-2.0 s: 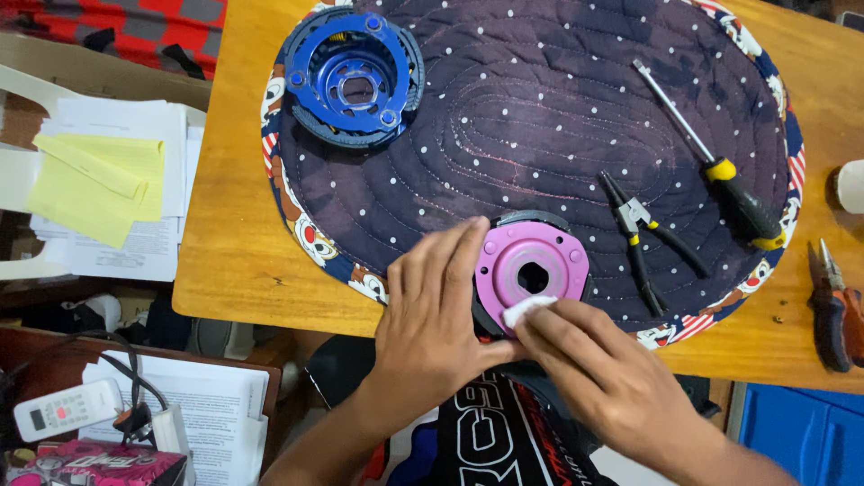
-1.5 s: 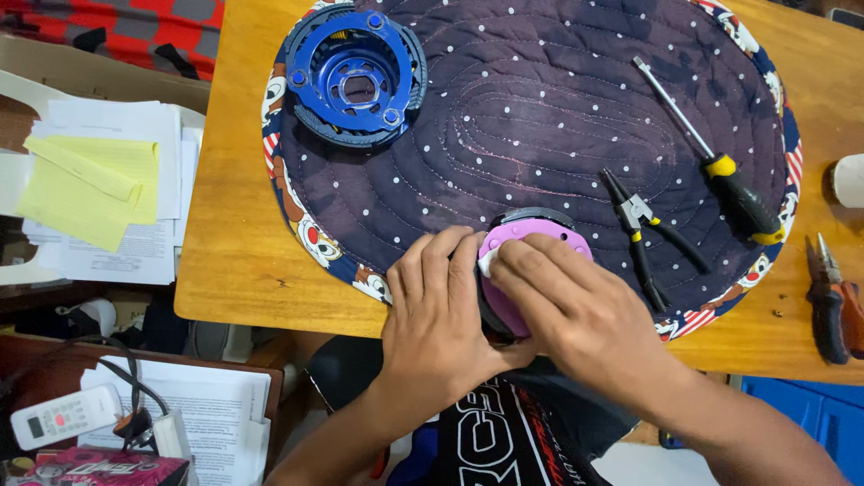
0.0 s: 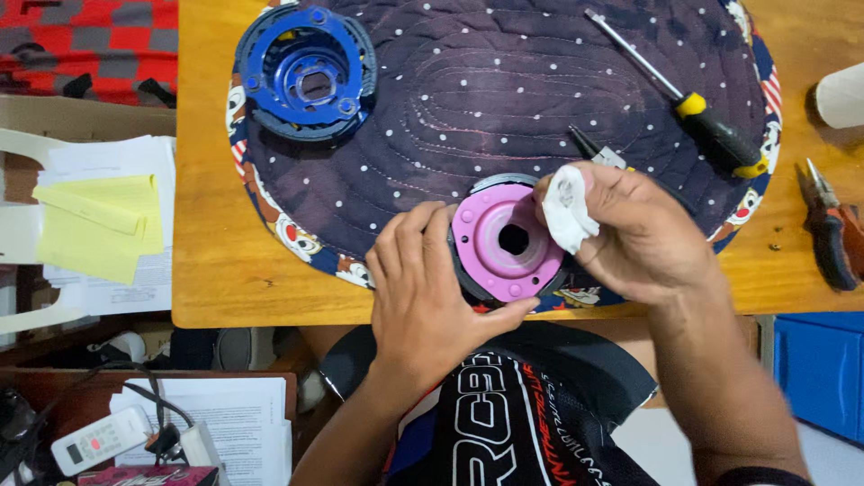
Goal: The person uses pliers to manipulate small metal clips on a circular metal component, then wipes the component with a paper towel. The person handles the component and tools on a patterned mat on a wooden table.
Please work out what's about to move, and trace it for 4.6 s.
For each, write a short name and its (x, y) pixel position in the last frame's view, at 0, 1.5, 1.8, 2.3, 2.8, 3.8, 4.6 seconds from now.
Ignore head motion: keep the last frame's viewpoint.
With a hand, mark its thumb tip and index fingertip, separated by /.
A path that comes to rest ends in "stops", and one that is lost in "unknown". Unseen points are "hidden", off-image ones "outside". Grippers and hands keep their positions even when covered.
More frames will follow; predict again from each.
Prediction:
crumpled white paper towel: (568, 208) (472, 188) (477, 193) (455, 203) (462, 213) (472, 198) (500, 182)
right hand: (584, 181)/(545, 184) (506, 245)/(469, 193) (522, 289)/(480, 205) (493, 260)/(459, 222) (498, 276)/(457, 224) (515, 244)/(477, 198) (529, 221)/(502, 181)

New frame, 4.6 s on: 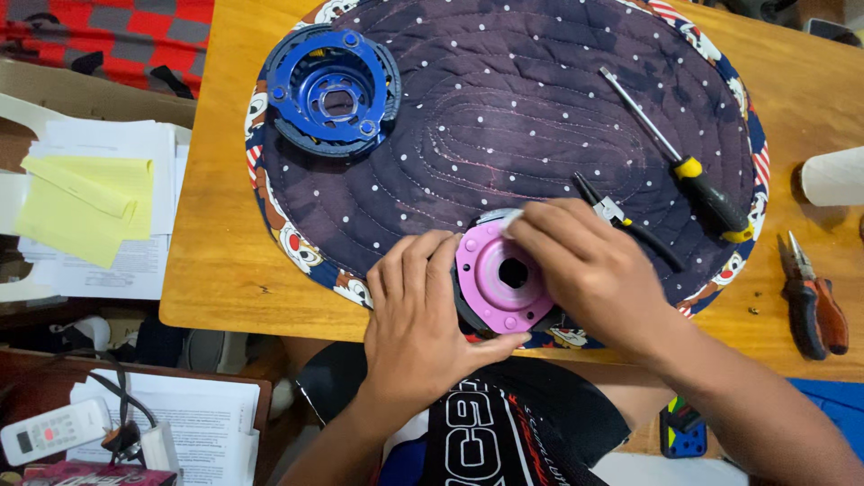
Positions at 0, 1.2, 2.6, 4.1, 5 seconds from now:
crumpled white paper towel: (512, 223) (503, 305) (517, 317) (531, 319) (521, 326)
left hand: (520, 338)/(457, 233) (517, 329)/(455, 234) (517, 351)/(494, 247) (504, 334)/(498, 247) (477, 293)/(495, 250)
right hand: (534, 263)/(514, 223) (532, 357)/(505, 310) (546, 359)/(526, 314) (546, 361)/(534, 325) (530, 367)/(520, 328)

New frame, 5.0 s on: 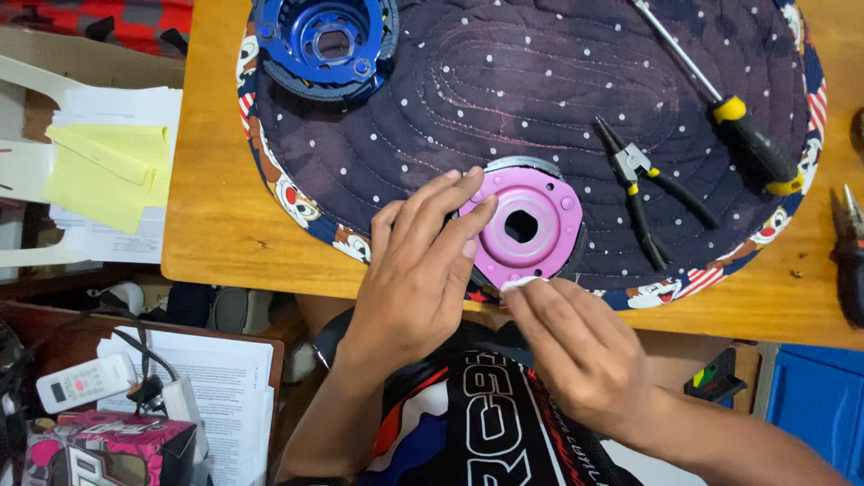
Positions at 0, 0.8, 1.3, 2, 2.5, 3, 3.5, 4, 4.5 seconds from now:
crumpled white paper towel: (520, 283) (616, 308) (629, 322) (574, 237) (571, 194) (578, 194) (561, 193) (555, 197) (563, 182)
left hand: (470, 247)/(490, 200) (474, 282)/(469, 284) (401, 340)/(457, 361) (551, 265)/(543, 239) (541, 261)/(536, 232) (538, 257)/(532, 232) (537, 257)/(534, 232) (538, 256)/(532, 234) (533, 265)/(529, 240)
right hand: (530, 327)/(517, 285) (633, 288)/(594, 276) (648, 293)/(614, 290) (570, 258)/(581, 238) (566, 217)/(571, 194) (580, 214)/(584, 195) (595, 218)/(571, 185) (600, 226)/(561, 187) (574, 198)/(576, 180)

